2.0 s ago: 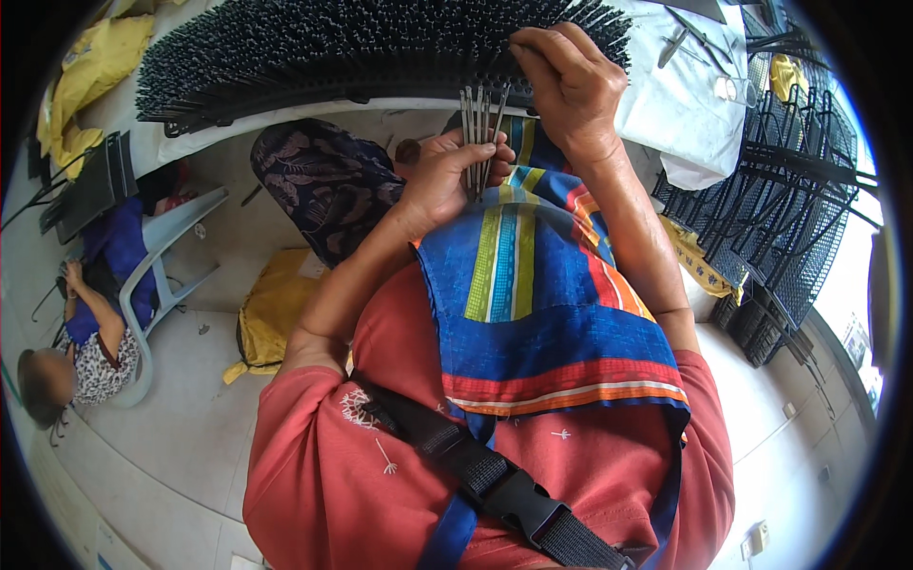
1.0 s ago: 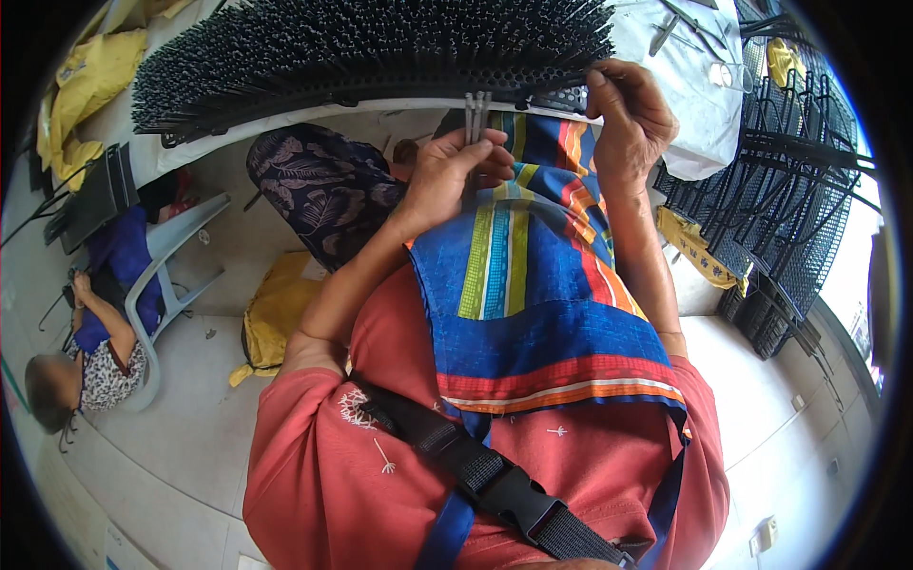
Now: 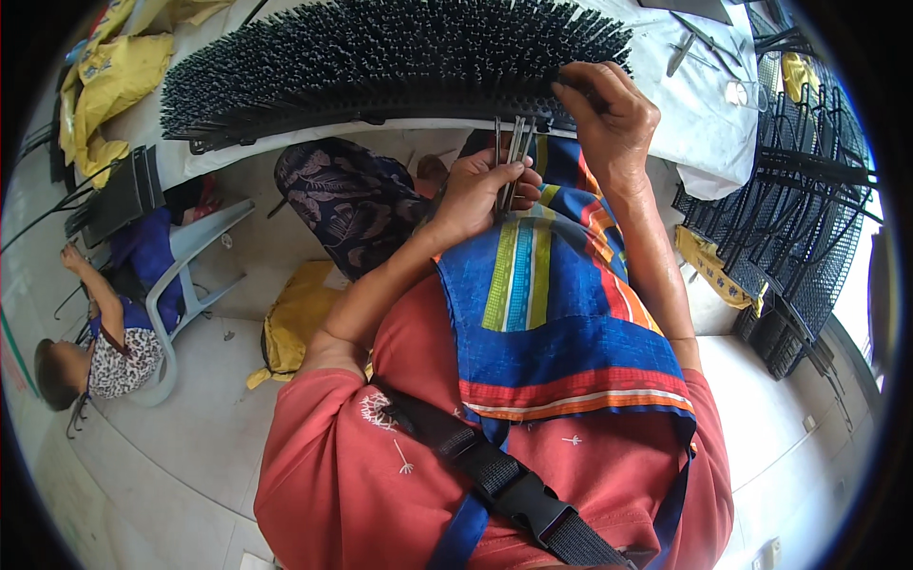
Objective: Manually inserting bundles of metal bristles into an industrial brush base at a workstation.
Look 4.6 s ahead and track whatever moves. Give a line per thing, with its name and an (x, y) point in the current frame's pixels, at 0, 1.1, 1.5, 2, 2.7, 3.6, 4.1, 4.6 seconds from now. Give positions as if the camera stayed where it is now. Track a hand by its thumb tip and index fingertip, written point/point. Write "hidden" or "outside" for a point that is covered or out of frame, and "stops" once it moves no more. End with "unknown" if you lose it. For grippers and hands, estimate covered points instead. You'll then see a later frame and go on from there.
small bunch of metal bristles: (511, 154) (516, 161) (511, 170) (515, 167) (531, 145) (534, 158) (537, 155) (557, 164)
left hand: (517, 163)/(527, 161) (514, 162)/(527, 164) (523, 173)/(540, 159) (523, 169)/(536, 170) (538, 162)/(551, 164) (542, 161)/(558, 164) (542, 157)/(556, 161) (558, 169)/(574, 174)
right hand: (564, 85)/(568, 75) (550, 137)/(547, 140) (531, 211)/(520, 201) (535, 152)/(539, 147) (639, 110)/(641, 105) (615, 98)/(620, 88) (593, 86)/(598, 75) (586, 121)/(589, 116)

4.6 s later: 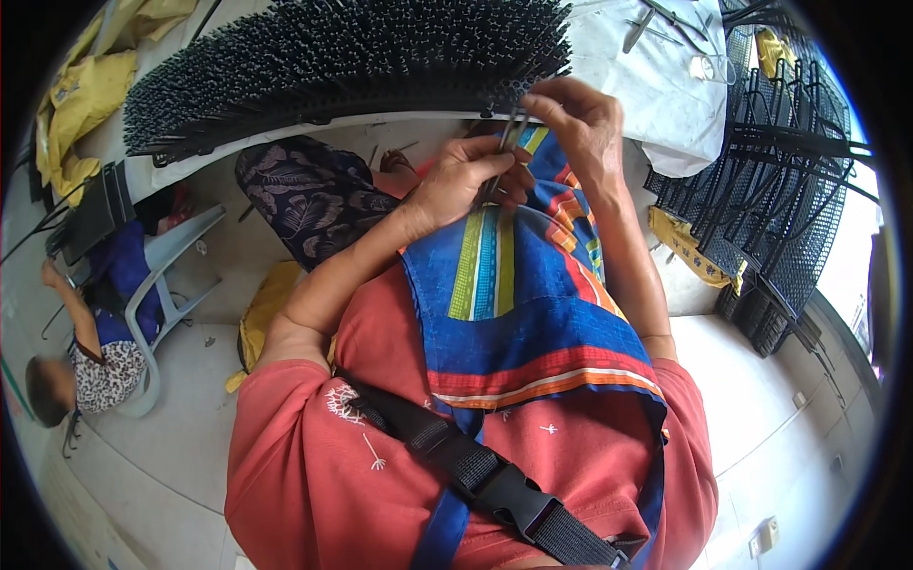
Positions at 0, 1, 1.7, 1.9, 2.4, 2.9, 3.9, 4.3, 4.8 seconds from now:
small bunch of metal bristles: (505, 147) (570, 69) hidden hidden hidden hidden hidden hidden hidden
left hand: (506, 152)/(525, 156) (493, 147)/(504, 147) (489, 151)/(497, 150) (487, 151)/(494, 150) (497, 159)/(501, 156) (497, 161)/(503, 157) outside outside outside
right hand: (532, 101)/(536, 96) (585, 60)/(594, 62) (556, 62)/(563, 61) (539, 67)/(549, 60) (544, 75)/(546, 55) (554, 89)/(556, 60) (586, 90)/(597, 78) stops

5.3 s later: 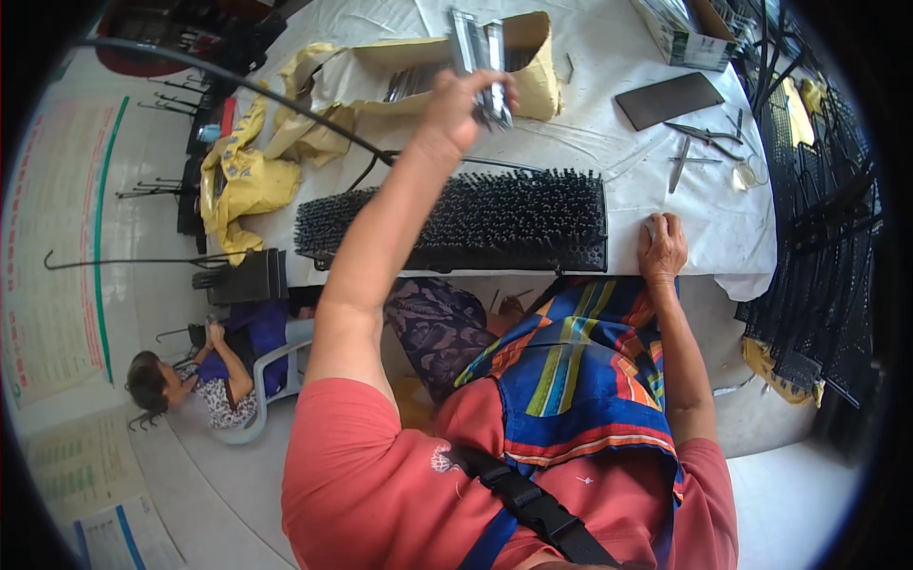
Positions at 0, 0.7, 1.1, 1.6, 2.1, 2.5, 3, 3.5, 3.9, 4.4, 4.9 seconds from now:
large bundle of metal bristles: (482, 71) (557, 345) (541, 294) (539, 299) (532, 297) (535, 301) (513, 299) (510, 305) stops
left hand: (503, 78)/(508, 78) (559, 374)/(580, 352) (554, 313)/(558, 301) (554, 316)/(557, 310) (550, 315)/(552, 310) (552, 321)/(555, 310) (537, 313)/(539, 304) (526, 323)/(531, 312) stops
right hand: (649, 230)/(656, 217) (557, 324)/(552, 298) (602, 282)/(600, 278) (609, 234)/(613, 221) (606, 237)/(606, 230) (557, 277)/(567, 284) (569, 266)/(572, 273) (542, 244)/(544, 235) (544, 242)/(545, 232) (529, 249)/(529, 239) (503, 246)/(499, 235)

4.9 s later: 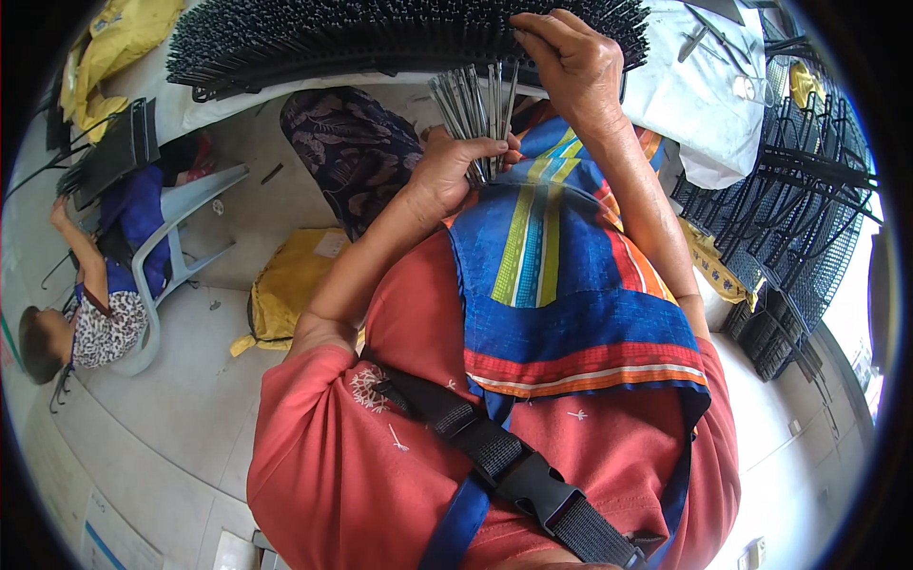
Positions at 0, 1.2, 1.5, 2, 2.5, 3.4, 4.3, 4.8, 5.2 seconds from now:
large bundle of metal bristles: (478, 118) (482, 118) (480, 117) (477, 115) (473, 114) (498, 120) stops
left hand: (503, 145)/(509, 136) (509, 135)/(513, 123) (508, 135)/(511, 123) (504, 133)/(508, 121) (500, 129)/(506, 120) (525, 144)/(532, 127) (524, 140)/(525, 133) stops
right hand: (518, 30)/(518, 14) (591, 44)/(593, 34) (592, 43)/(595, 36) (560, 36)/(563, 27) (565, 32)/(566, 23) (530, 109)/(538, 120) (613, 61)/(617, 53) (574, 51)/(576, 40) (563, 40)/(566, 27)

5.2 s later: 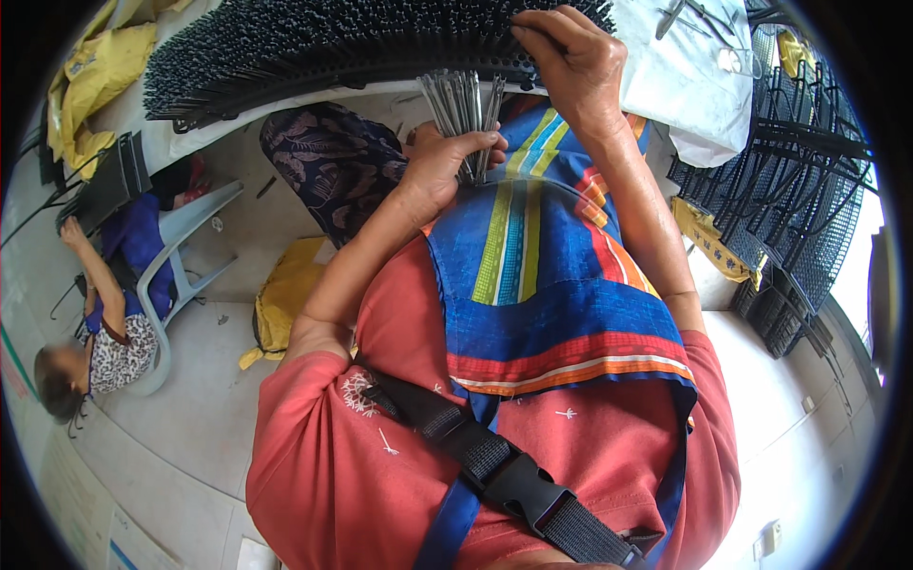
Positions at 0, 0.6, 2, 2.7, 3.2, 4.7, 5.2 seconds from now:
large bundle of metal bristles: (465, 121) (479, 121) (489, 113) (496, 117) (483, 115) (496, 117) (504, 122)
left hand: (493, 136)/(495, 130) (509, 140)/(512, 128) (520, 135)/(517, 129) (523, 135)/(525, 121) (516, 130)/(517, 120) (521, 140)/(525, 125) (531, 143)/(537, 131)
right hand: (524, 34)/(524, 19) (511, 100)/(514, 97) (556, 44)/(560, 33) (520, 100)/(516, 89) (577, 86)/(578, 92) (578, 76)/(586, 73) (537, 110)/(548, 123)

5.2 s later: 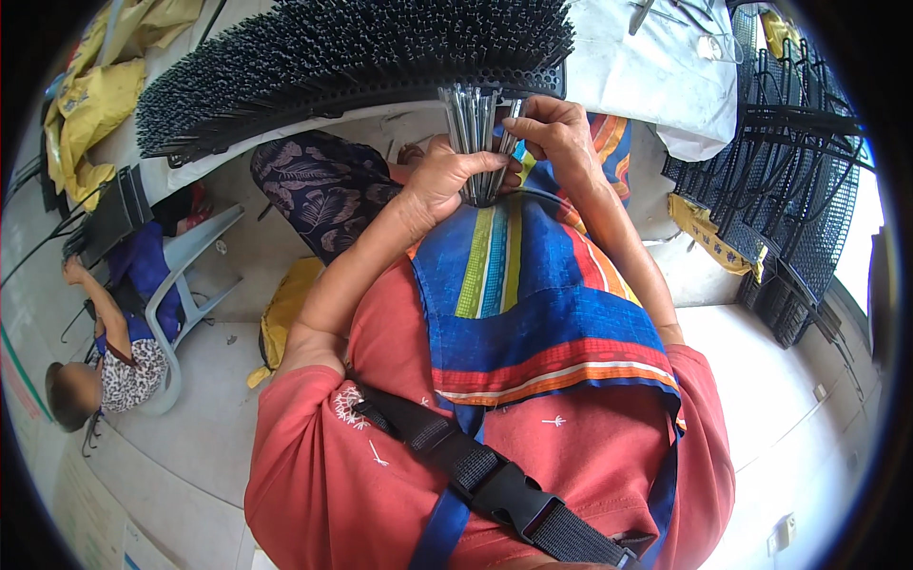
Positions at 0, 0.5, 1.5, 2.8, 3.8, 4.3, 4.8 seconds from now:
large bundle of metal bristles: (476, 138) (479, 139) (451, 119) (477, 133) (472, 137) stops
left hand: (505, 156)/(511, 143) (506, 161)/(513, 146) (477, 124)/(481, 114) (508, 157)/(508, 142) (491, 161)/(499, 148) stops
right hand: (508, 123)/(520, 134) (505, 127)/(509, 133) (488, 179)/(480, 163) (536, 115)/(540, 129) (571, 61)/(573, 52) (563, 70)/(560, 38) (558, 91)/(584, 62)

